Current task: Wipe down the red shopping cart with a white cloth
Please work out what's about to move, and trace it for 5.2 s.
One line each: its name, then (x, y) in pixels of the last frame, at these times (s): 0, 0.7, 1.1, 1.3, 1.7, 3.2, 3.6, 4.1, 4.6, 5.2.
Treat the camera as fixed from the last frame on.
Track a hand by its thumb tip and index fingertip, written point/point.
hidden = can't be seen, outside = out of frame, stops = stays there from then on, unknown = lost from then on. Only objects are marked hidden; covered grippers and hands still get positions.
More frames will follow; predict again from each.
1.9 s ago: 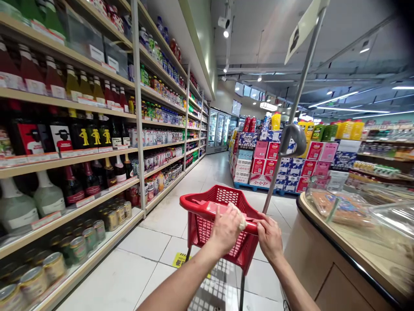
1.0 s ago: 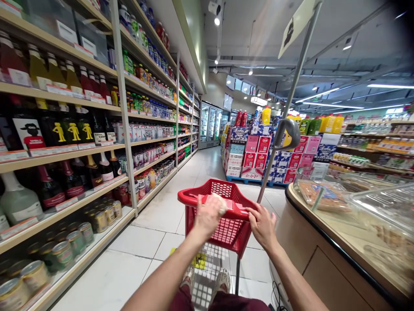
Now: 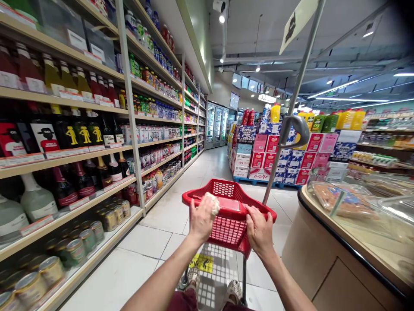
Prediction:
red shopping cart: (225, 221) (224, 220) (226, 218) (224, 217) (222, 215) (223, 214) stops
white cloth: (213, 204) (215, 200) (225, 201) (229, 203) (251, 208) (233, 207) (234, 206) (233, 207) (243, 206) (234, 204)
left hand: (207, 209)/(210, 200) (216, 204)/(218, 197) (225, 206)/(228, 199) (232, 216)/(228, 195) (218, 218)/(214, 197) (215, 214)/(212, 198) (213, 216)/(211, 199) (210, 215)/(211, 198) stops
right hand: (250, 216)/(246, 206) (263, 218)/(258, 207) (261, 215)/(256, 202) (232, 209)/(228, 196) (256, 210)/(253, 206) (241, 214)/(238, 205) (240, 214)/(238, 205) (242, 216)/(239, 206) (245, 213)/(243, 204) (239, 212)/(236, 202)

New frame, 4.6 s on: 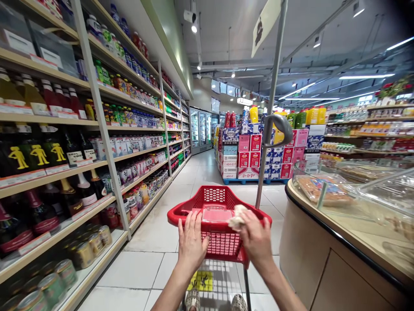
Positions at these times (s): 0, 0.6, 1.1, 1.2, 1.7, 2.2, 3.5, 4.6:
red shopping cart: (217, 228) (217, 228) (219, 230) (219, 231) (214, 235) (213, 227) (205, 237) hidden
white cloth: (237, 218) (228, 217) (238, 218) (243, 218) (225, 221) (238, 216) (235, 231) (251, 266)
left hand: (202, 235)/(202, 214) (201, 235)/(202, 213) (200, 229)/(196, 217) (201, 233)/(198, 220) (200, 245)/(196, 233) (221, 251)/(216, 231) (228, 265)/(222, 234) unknown
right hand: (241, 226)/(237, 215) (234, 226)/(229, 214) (245, 225)/(240, 216) (249, 225)/(244, 215) (232, 229)/(226, 218) (241, 224)/(235, 216) (249, 232)/(241, 224) (256, 267)/(250, 266)

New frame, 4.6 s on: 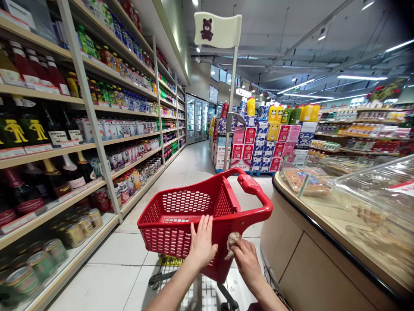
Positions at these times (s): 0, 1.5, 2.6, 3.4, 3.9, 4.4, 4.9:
red shopping cart: hidden (197, 221) (201, 224) (201, 229) (204, 233) (204, 227) (206, 225)
white cloth: (232, 243) (225, 216) (202, 230) (201, 230) (177, 232) (159, 229) (163, 229)
right hand: (237, 244)/(232, 243) (237, 220)/(229, 213) (211, 227)/(207, 221) (221, 236)/(217, 225) (225, 240)/(222, 232) (235, 226)/(231, 213) (229, 226)/(227, 221)

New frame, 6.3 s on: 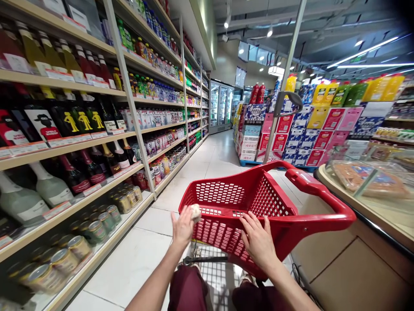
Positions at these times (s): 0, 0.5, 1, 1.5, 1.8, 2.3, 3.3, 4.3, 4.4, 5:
white cloth: (195, 213) (207, 214) (192, 211) (202, 213) (207, 218) (255, 219) (282, 241) (245, 247) (239, 247) (182, 222)
left hand: (191, 220)/(197, 210) (203, 220)/(206, 209) (190, 220)/(194, 206) (197, 218)/(202, 206) (207, 224)/(206, 208) (206, 230)/(204, 210) (222, 233)/(221, 213) (250, 262)/(251, 257) (247, 265)/(248, 257) (181, 239)/(185, 238)
right hand: (243, 229)/(239, 219) (238, 230)/(234, 220) (243, 229)/(238, 219) (242, 226)/(237, 216) (212, 222)/(209, 213) (257, 222)/(252, 215) (295, 250)/(292, 252) (254, 249)/(250, 242) (247, 251)/(241, 243) (186, 226)/(180, 217)

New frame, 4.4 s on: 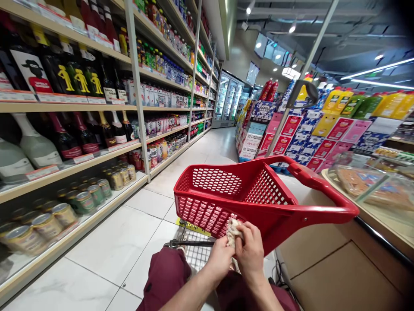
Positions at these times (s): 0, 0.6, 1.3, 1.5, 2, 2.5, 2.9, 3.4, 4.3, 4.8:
red shopping cart: (238, 201) (230, 207) (233, 207) (232, 204) (231, 203) (232, 203) (236, 204) (236, 202) (230, 202) (224, 208)
white cloth: (233, 231) (175, 198) (191, 219) (196, 196) (221, 215) (240, 215) (260, 215) (289, 213) (289, 193) (270, 201)
left hand: (239, 249)/(241, 242) (171, 215)/(176, 216) (178, 220)/(179, 217) (182, 220)/(184, 216) (200, 223)/(203, 218) (219, 227)/(224, 220) (230, 229)/(236, 222) (242, 231)/(249, 221) (225, 221)/(227, 199) (222, 231)/(226, 205)
right hand: (241, 236)/(236, 227) (179, 203)/(174, 193) (189, 224)/(183, 219) (199, 214)/(191, 206) (219, 223)/(214, 217) (241, 225)/(236, 217) (259, 227)/(253, 218) (287, 232)/(279, 222) (291, 200)/(283, 191) (285, 209)/(275, 200)

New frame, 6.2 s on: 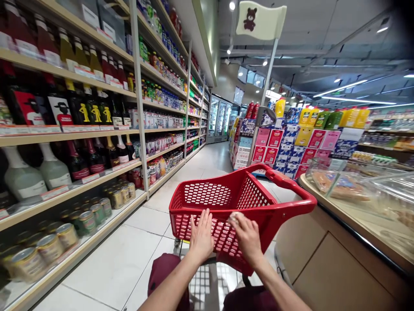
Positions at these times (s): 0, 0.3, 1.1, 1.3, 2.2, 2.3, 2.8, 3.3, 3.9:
white cloth: (234, 219) (184, 209) (201, 212) (209, 232) (242, 215) (246, 228) (260, 227) (313, 197) (267, 231)
left hand: (208, 236)/(211, 214) (175, 237)/(176, 217) (184, 238)/(186, 219) (192, 239)/(196, 218) (226, 236)/(230, 216) (229, 236)/(234, 217) (240, 235)/(245, 217) (245, 233)/(250, 215) (237, 239)/(242, 222)
right hand: (242, 227)/(235, 221) (186, 223)/(182, 216) (203, 226)/(198, 221) (209, 233)/(204, 230) (246, 228)/(240, 222) (248, 232)/(242, 228) (265, 229)/(257, 223) (314, 211)/(311, 200) (274, 232)/(266, 227)

